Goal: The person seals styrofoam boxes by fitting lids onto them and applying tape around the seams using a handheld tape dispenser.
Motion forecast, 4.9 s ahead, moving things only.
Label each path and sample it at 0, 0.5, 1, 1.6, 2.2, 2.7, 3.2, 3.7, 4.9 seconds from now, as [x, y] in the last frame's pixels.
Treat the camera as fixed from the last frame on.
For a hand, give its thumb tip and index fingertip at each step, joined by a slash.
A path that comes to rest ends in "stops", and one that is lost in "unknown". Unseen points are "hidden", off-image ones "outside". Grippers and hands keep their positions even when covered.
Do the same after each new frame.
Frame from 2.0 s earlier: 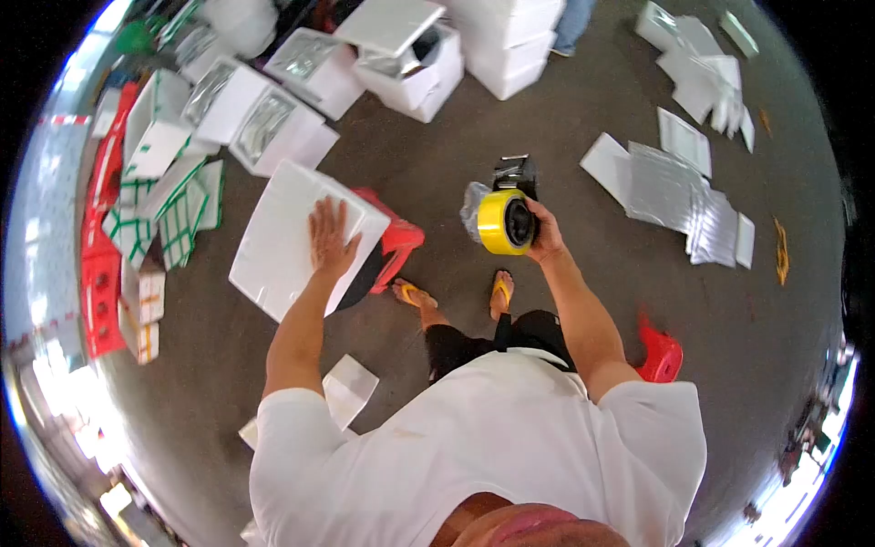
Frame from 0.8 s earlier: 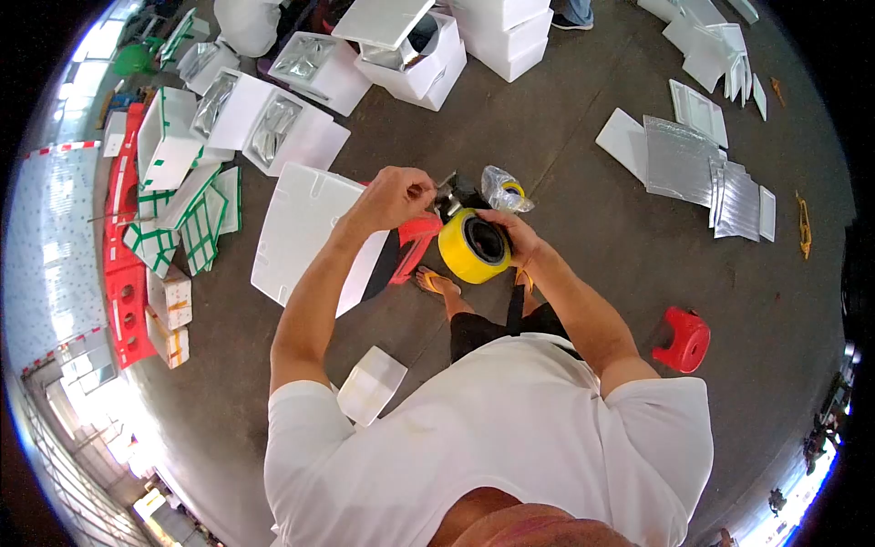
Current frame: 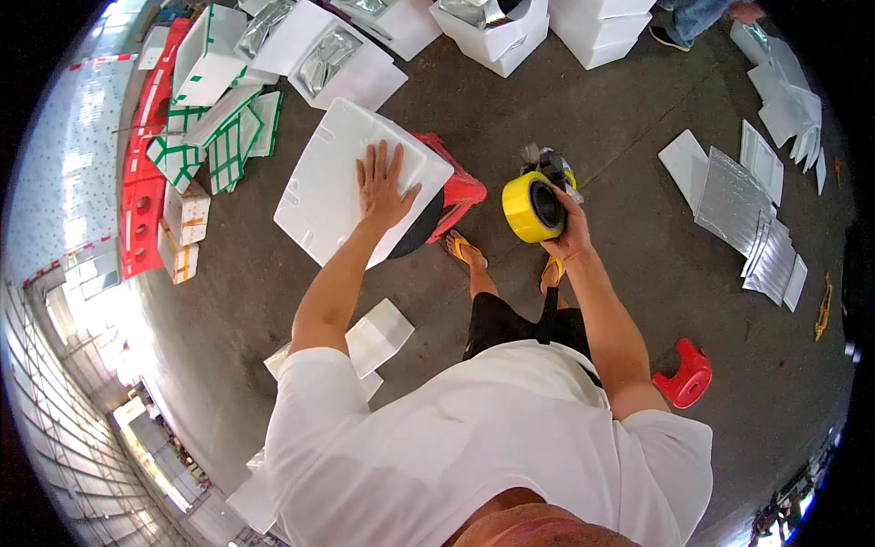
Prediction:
white styrofoam box with lid: [361, 183] [358, 179] [352, 175] [340, 182] [338, 175] [342, 185] [333, 185] [341, 202] [361, 175]
tape dispenser with yellow roll: [536, 202] [486, 185] [467, 166] [412, 149] [453, 189] [433, 199] [419, 163] [388, 152] [453, 233]
left hand: [417, 189]/[398, 150] [415, 192]/[408, 156] [411, 191]/[409, 157] [386, 148]/[359, 118] [351, 147]/[332, 140] [333, 140]/[314, 144] [371, 163]/[355, 144] [371, 189]/[354, 168] [379, 136]/[350, 128]
right hand: [556, 190]/[540, 186] [498, 164]/[494, 158] [466, 146]/[467, 132] [404, 130]/[404, 119] [439, 176]/[426, 165] [425, 187]/[421, 170] [403, 150]/[394, 140] [378, 137]/[378, 125] [444, 237]/[437, 217]

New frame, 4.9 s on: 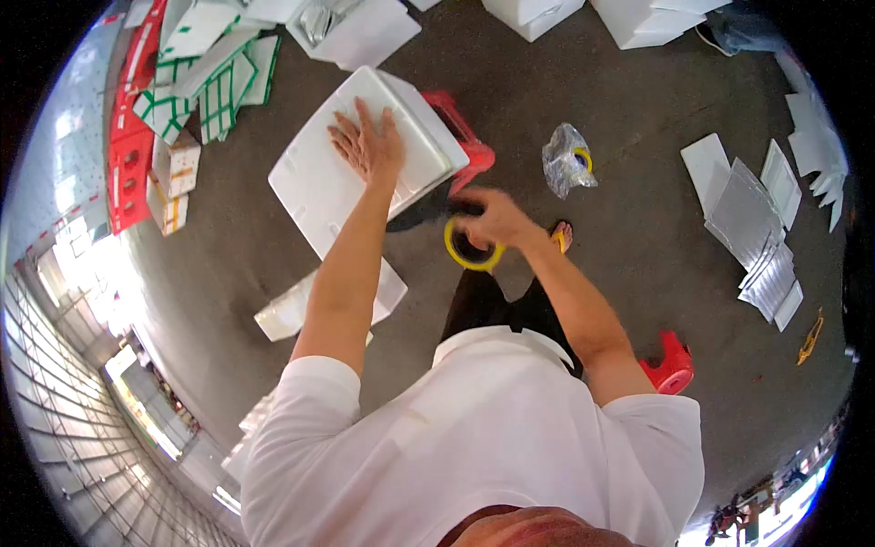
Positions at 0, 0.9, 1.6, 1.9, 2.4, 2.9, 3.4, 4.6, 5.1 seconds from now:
white styrofoam box with lid: [366, 157] [371, 154] [360, 155] [364, 173] [366, 177] [373, 186] [384, 156] [334, 167] [274, 180]
tape dispenser with yellow roll: [469, 234] [507, 152] [472, 225] [463, 168] [468, 168] [494, 177] [498, 228] [395, 86] [365, 226]
left hand: [390, 110]/[356, 97] [431, 184]/[418, 122] [339, 76]/[286, 96] [399, 172]/[386, 123] [392, 151]/[367, 109] [368, 117]/[320, 107] [415, 112]/[363, 86] [283, 106]/[299, 123] [236, 220]/[257, 207]
right hand: [458, 239]/[451, 211] [513, 128]/[518, 112] [468, 213]/[462, 194] [461, 156]/[458, 139] [461, 153]/[458, 137] [486, 160]/[480, 140] [492, 215]/[486, 197] [416, 79]/[396, 79] [376, 210]/[366, 202]

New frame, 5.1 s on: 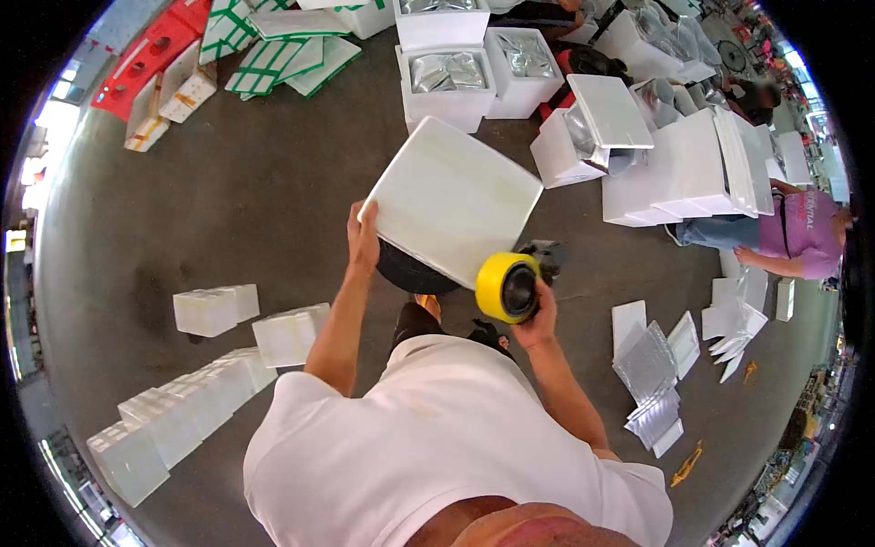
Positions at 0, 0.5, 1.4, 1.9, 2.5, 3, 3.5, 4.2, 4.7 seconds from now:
white styrofoam box with lid: [451, 201] [438, 227] [492, 241] [505, 248] [445, 228] [452, 219] [426, 232] [502, 245] [461, 226]
tape dispenser with yellow roll: [514, 283] [572, 287] [513, 258] [512, 260] [513, 290] [510, 293] [504, 292] [503, 254] [505, 302]
left hand: [370, 199]/[372, 201] [443, 141]/[408, 152] [498, 240]/[515, 224] [511, 226]/[528, 196] [461, 142]/[431, 119] [472, 152]/[457, 125] [432, 142]/[416, 122] [513, 208]/[513, 178] [483, 153]/[456, 131]
right hand: [540, 278]/[522, 268] [592, 282]/[583, 278] [511, 249]/[504, 234] [515, 249]/[512, 233] [512, 280]/[512, 260] [509, 277]/[508, 258] [503, 280]/[497, 260] [504, 241]/[503, 224] [504, 294]/[501, 274]

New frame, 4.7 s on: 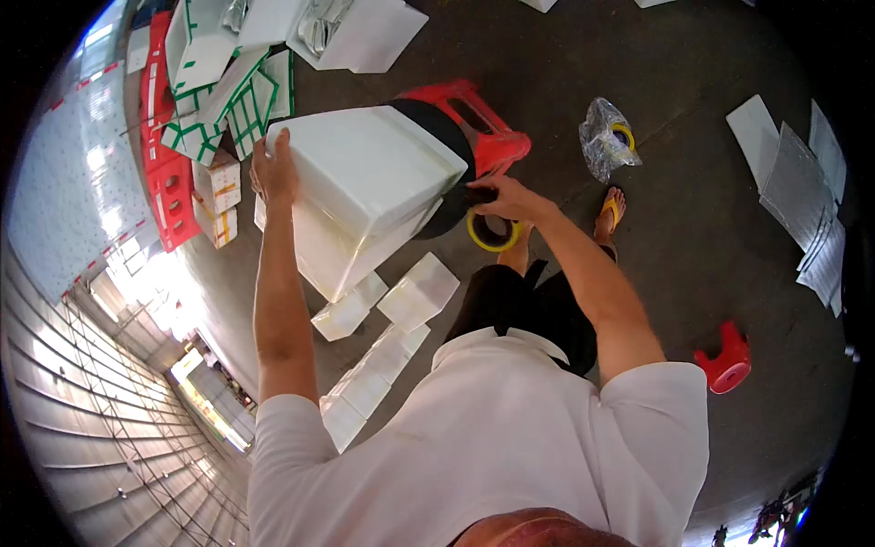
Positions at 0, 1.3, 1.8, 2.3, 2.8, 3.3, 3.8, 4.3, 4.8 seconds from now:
white styrofoam box with lid: [355, 191] [318, 225] [331, 231] [346, 216] [329, 207] [335, 204] [342, 213] [316, 221] [277, 264]
tape dispenser with yellow roll: [489, 220] [443, 206] [448, 212] [444, 191] [409, 156] [451, 280] [421, 293] [412, 194] [240, 216]
left hand: [284, 132]/[265, 134] [354, 254]/[347, 215] [345, 190]/[317, 165] [343, 155]/[322, 131] [366, 281]/[372, 237] [294, 136]/[286, 135] [260, 153]/[260, 160] [215, 229]/[219, 234] [241, 283]/[260, 252]
right hand: [477, 214]/[468, 187] [433, 181]/[426, 153] [426, 202]/[411, 177] [430, 185]/[423, 156] [388, 142]/[384, 118] [439, 268]/[434, 234] [409, 273]/[408, 234] [409, 190]/[429, 169] [225, 201]/[233, 203]

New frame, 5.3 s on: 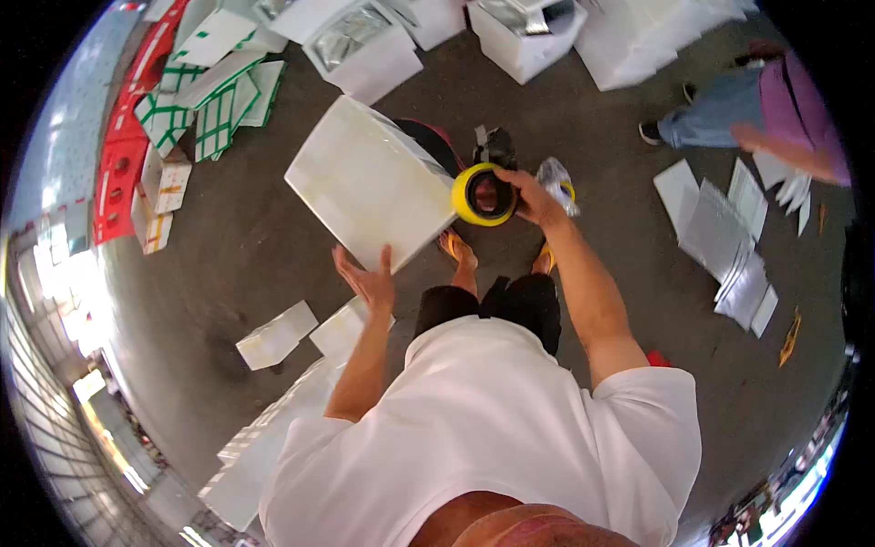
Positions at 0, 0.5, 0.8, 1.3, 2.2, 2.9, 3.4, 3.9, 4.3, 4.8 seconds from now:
white styrofoam box with lid: [373, 182] [414, 178] [413, 173] [385, 160] [375, 179] [392, 178] [402, 182] [413, 173] [429, 161] [390, 161]
tape dispenser with yellow roll: [485, 189] [512, 198] [503, 182] [473, 196] [442, 148] [455, 155] [490, 271] [498, 214] [507, 168] [488, 182]
left hand: [392, 250]/[350, 245] [457, 215]/[463, 169] [463, 208]/[460, 155] [391, 93]/[354, 82] [431, 207]/[421, 162] [423, 165]/[397, 130] [410, 134]/[370, 117] [459, 185]/[464, 144] [463, 187]/[466, 152] [377, 82]/[347, 81]
right hand: [502, 172]/[490, 176] [510, 181]/[503, 162] [486, 160]/[474, 148] [471, 182]/[472, 162] [436, 130]/[431, 117] [443, 144]/[435, 130] [484, 274]/[466, 252] [507, 200]/[521, 186] [498, 151]/[490, 141] [481, 170]/[477, 156]

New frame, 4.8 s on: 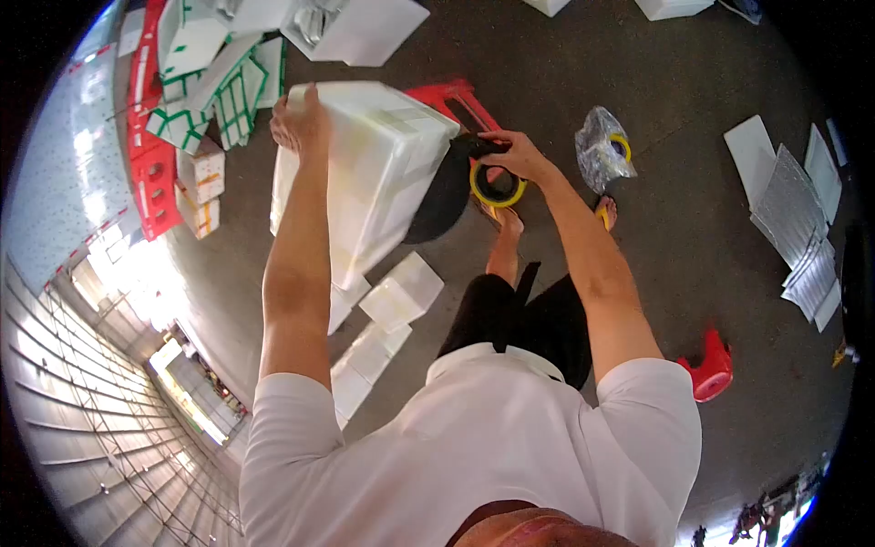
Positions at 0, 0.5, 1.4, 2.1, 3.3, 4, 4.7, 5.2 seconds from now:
white styrofoam box with lid: [360, 175] [352, 190] [371, 208] [377, 192] [310, 240] [324, 374] [345, 345] [341, 348]
tape dispenser with yellow roll: [494, 175] [491, 226] [464, 150] [511, 240] [331, 145] [296, 346] [333, 333] [371, 259]
left hand: [315, 88]/[283, 96] [299, 116]/[271, 117] [377, 145]/[356, 112] [308, 119]/[277, 121] [277, 263]/[293, 256] [341, 388]/[350, 381] [354, 360]/[360, 360] [370, 361]/[377, 357]
right hand: [481, 162]/[478, 139] [480, 215]/[473, 190] [454, 139]/[453, 118] [503, 261]/[492, 237] [314, 134]/[330, 125] [280, 341]/[287, 338] [324, 329]/[335, 325] [357, 257]/[389, 253]

